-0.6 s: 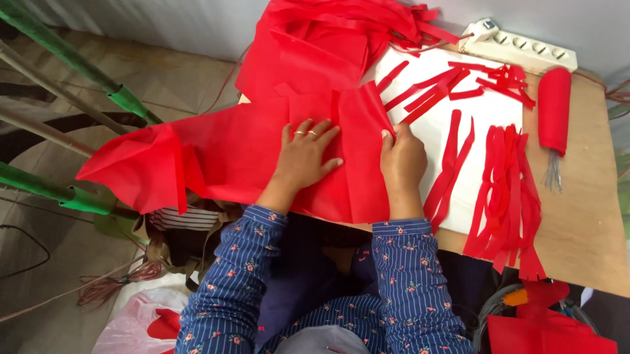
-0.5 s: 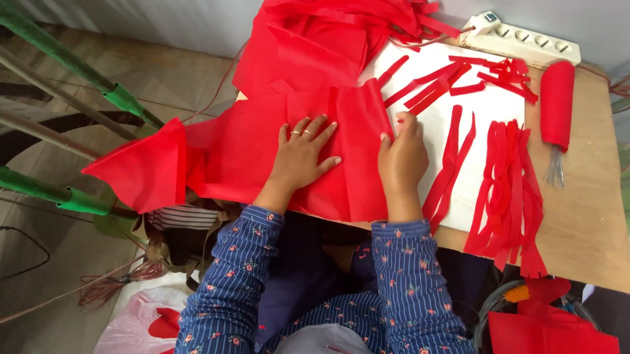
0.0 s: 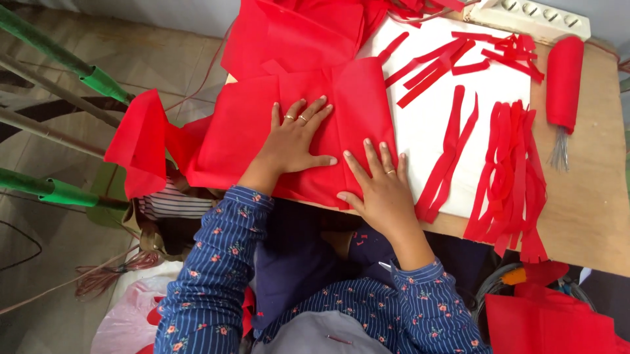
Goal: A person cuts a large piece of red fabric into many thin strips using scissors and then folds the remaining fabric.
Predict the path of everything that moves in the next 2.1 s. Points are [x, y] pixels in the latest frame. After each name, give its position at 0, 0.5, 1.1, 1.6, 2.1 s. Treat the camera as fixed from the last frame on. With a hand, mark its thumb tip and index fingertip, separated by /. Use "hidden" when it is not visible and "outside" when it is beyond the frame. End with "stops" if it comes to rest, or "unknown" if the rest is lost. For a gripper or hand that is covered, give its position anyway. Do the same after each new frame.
black-handled scissors: hidden [402, 277] [429, 292] [425, 301] [366, 288]
left hand: [337, 161]/[331, 109] [336, 166]/[333, 117] [335, 164]/[331, 121] [335, 164]/[331, 117] [318, 211]/[309, 236]
right hand: [338, 195]/[347, 153] [411, 281]/[404, 266] [447, 319]/[448, 295] [421, 330]/[417, 299] [366, 319]/[358, 292]

